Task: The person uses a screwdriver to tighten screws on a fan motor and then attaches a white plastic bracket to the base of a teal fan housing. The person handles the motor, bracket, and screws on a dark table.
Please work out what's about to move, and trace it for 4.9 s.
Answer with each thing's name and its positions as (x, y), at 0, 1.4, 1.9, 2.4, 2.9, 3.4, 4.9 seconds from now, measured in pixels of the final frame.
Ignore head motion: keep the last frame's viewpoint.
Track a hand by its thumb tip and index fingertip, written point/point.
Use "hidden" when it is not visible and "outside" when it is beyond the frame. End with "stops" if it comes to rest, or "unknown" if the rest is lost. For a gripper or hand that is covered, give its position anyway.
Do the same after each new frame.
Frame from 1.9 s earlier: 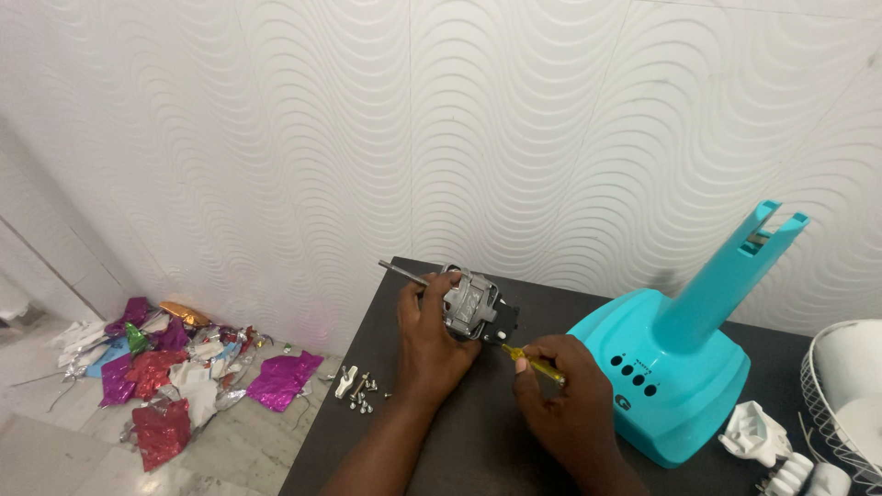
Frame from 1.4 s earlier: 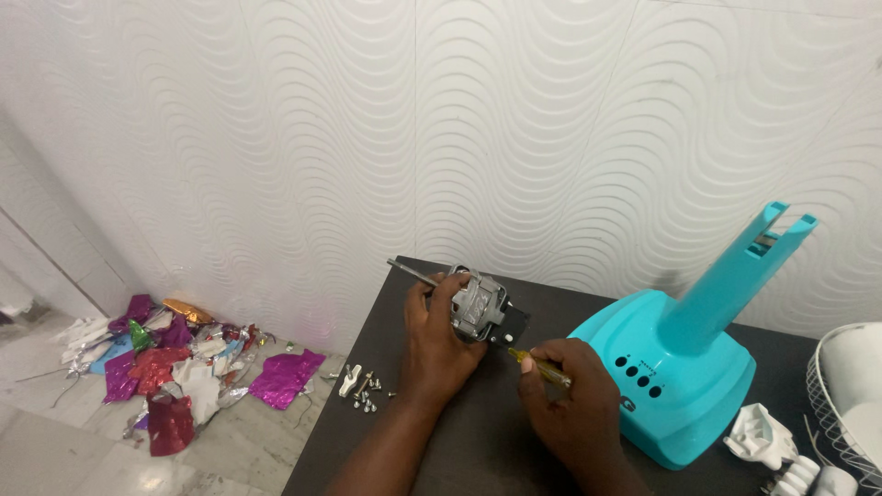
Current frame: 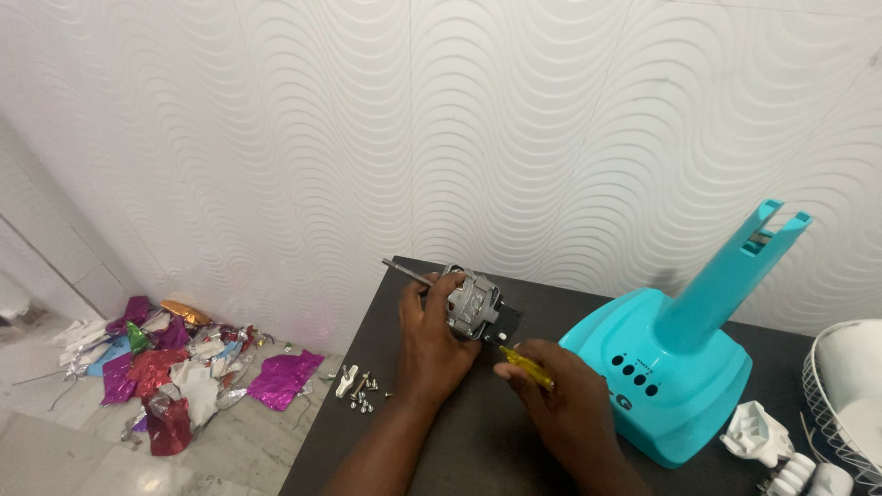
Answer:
yellow-handled screwdriver: (521, 362) (521, 370) (523, 369) (527, 373) (517, 370) (517, 367) (545, 369)
right hand: (501, 370)/(521, 356) (501, 372)/(507, 362) (501, 369)/(511, 359) (505, 368)/(538, 382) (501, 375)/(514, 361) (500, 377)/(509, 358) (510, 362)/(535, 318)

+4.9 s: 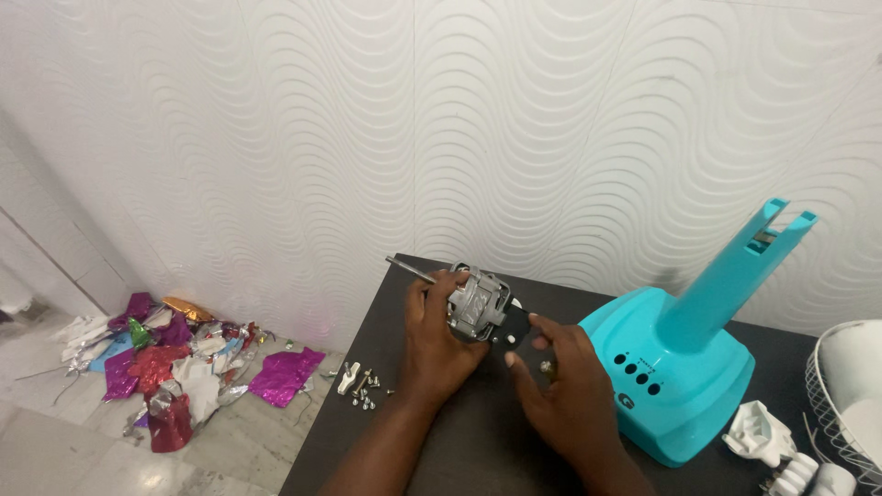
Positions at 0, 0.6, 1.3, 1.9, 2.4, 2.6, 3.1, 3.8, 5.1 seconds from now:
grey metal fan motor: (480, 303) (486, 310) (491, 314) (497, 318) (496, 318) (492, 312) (491, 311) (486, 308) (480, 306)
yellow-handled screwdriver: (546, 366) (541, 359) (542, 362) (545, 362) (544, 363) (540, 363) (536, 365) (577, 346) (541, 356)
left hand: (486, 336)/(463, 271) (493, 342)/(472, 275) (503, 352)/(479, 273) (505, 360)/(489, 274) (512, 366)/(489, 284) (511, 359)/(481, 282) (506, 357)/(480, 286) (501, 347)/(467, 286) (499, 348)/(460, 285)
right hand: (512, 359)/(536, 315) (507, 364)/(529, 311) (507, 368)/(531, 321) (508, 365)/(535, 326) (510, 363)/(539, 320) (522, 364)/(538, 318) (524, 372)/(535, 311) (557, 337)/(558, 326) (545, 355)/(549, 346)

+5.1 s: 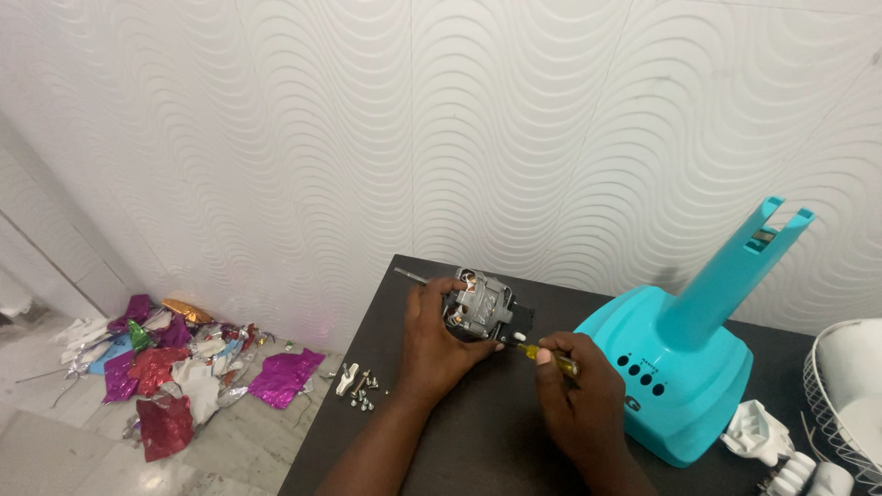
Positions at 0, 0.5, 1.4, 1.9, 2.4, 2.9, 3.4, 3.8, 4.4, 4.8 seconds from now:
yellow-handled screwdriver: (540, 354) (537, 355) (543, 355) (534, 352) (551, 357) (538, 363) (567, 346) (558, 342) stops
right hand: (544, 353)/(548, 344) (523, 356)/(537, 343) (527, 355)/(543, 344) (521, 359)/(534, 339) (531, 346)/(548, 342) (518, 360)/(542, 367) (537, 334)/(550, 318) (522, 354)/(545, 320) (524, 355)/(545, 321) (517, 358)/(544, 316)

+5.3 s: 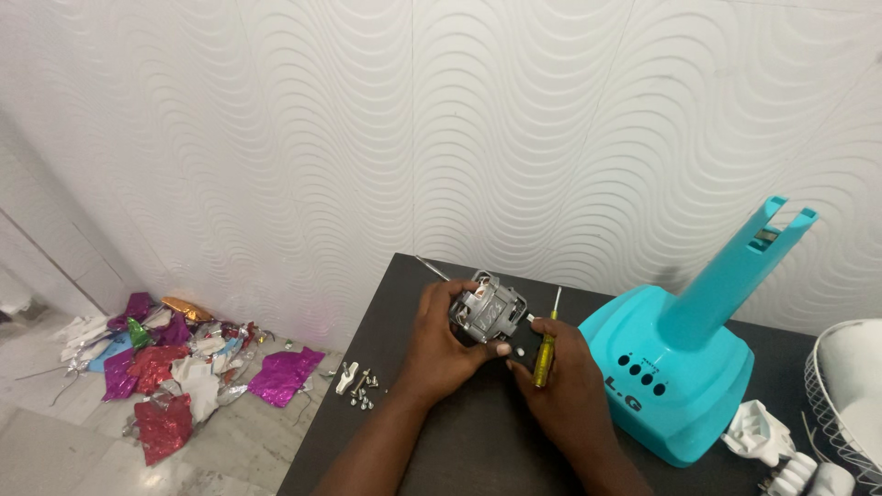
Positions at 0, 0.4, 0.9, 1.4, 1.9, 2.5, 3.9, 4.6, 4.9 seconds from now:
grey metal fan motor: (489, 310) (492, 311) (491, 311) (487, 313) (487, 313) (480, 308) (471, 300) (459, 298) (442, 295)
yellow-handled screwdriver: (547, 349) (548, 348) (544, 349) (535, 351) (532, 353) (530, 355) (528, 359) (524, 363) (521, 363)
left hand: (512, 346)/(475, 286) (509, 345)/(476, 285) (503, 343)/(473, 285) (491, 342)/(466, 287) (490, 342)/(468, 287) (482, 334)/(461, 280) (471, 327)/(447, 276) (444, 323)/(434, 273) (427, 322)/(415, 269)
right hand: (513, 366)/(542, 323) (516, 366)/(544, 322) (516, 365)/(538, 325) (515, 368)/(529, 326) (514, 368)/(526, 328) (510, 365)/(523, 327) (508, 369)/(514, 337) (503, 376)/(509, 339) (499, 374)/(507, 338)

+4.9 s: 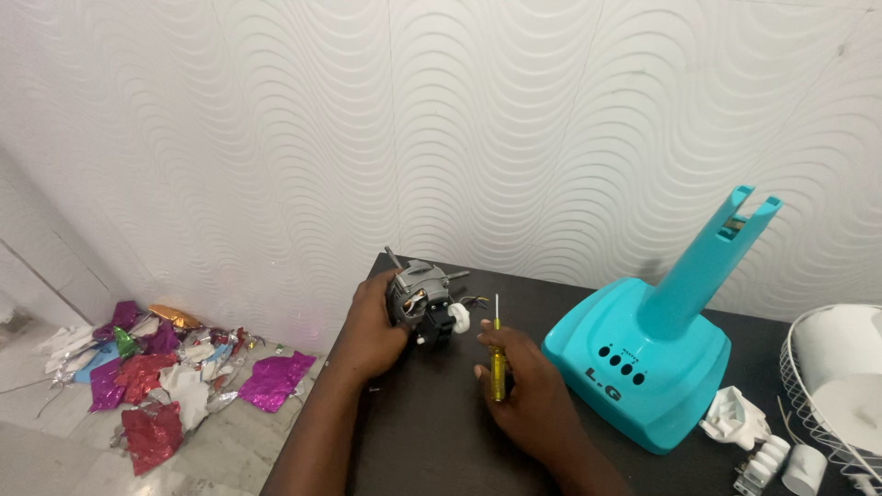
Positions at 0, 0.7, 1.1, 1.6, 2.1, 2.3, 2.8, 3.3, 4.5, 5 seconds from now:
yellow-handled screwdriver: (498, 361) (498, 360) (532, 344) (704, 331) (706, 322) (704, 320) (680, 317) (671, 316) (658, 314) (623, 317)
teal plastic fan base: (655, 335) (655, 335) (655, 335) (655, 335) (654, 331) (655, 332) (633, 333) (629, 334) (637, 282) (618, 279)
left hand: (406, 324)/(394, 271) (452, 341)/(420, 260) (441, 330)/(418, 265) (430, 318)/(406, 255) (434, 308)/(412, 257) (444, 309)/(428, 265) (450, 313)/(447, 278) (459, 317)/(458, 284) (490, 327)/(501, 310) (485, 337)/(525, 315)
right hand: (476, 372)/(483, 337) (478, 372)/(483, 329) (509, 346)/(520, 315) (672, 299)/(710, 298) (657, 305)/(725, 300) (654, 307)/(726, 303) (622, 307)/(692, 301) (620, 308)/(686, 299) (590, 308)/(663, 284) (598, 314)/(619, 286)

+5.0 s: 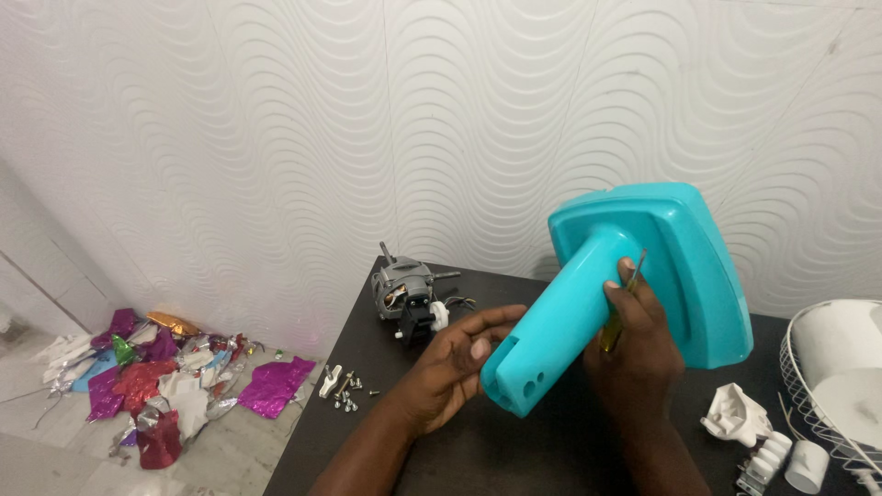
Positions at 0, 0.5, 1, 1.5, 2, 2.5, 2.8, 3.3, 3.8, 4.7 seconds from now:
yellow-handled screwdriver: (619, 314) (590, 319) (616, 318) (616, 325) (593, 334) (598, 354) (597, 369) (595, 345) stops
teal plastic fan base: (613, 276) (576, 268) (575, 268) (581, 272) (569, 264) (578, 269) (579, 270) (590, 273) (582, 275) (563, 281)
left hand: (479, 335)/(521, 314) (519, 384)/(525, 306) (520, 375)/(525, 304) (512, 373)/(521, 315) (501, 354)/(514, 312) (497, 355)/(515, 310) (498, 356)/(517, 310) (502, 356)/(516, 312) (517, 368)/(508, 319) (512, 371)/(490, 311)
right hand: (594, 311)/(614, 283) (555, 335)/(583, 294) (584, 313)/(613, 287) (577, 322)/(602, 311) (585, 343)/(580, 335) (587, 370)/(584, 348) (580, 384)/(581, 341) (581, 383)/(585, 337) (579, 382)/(584, 337) (578, 385)/(582, 351)

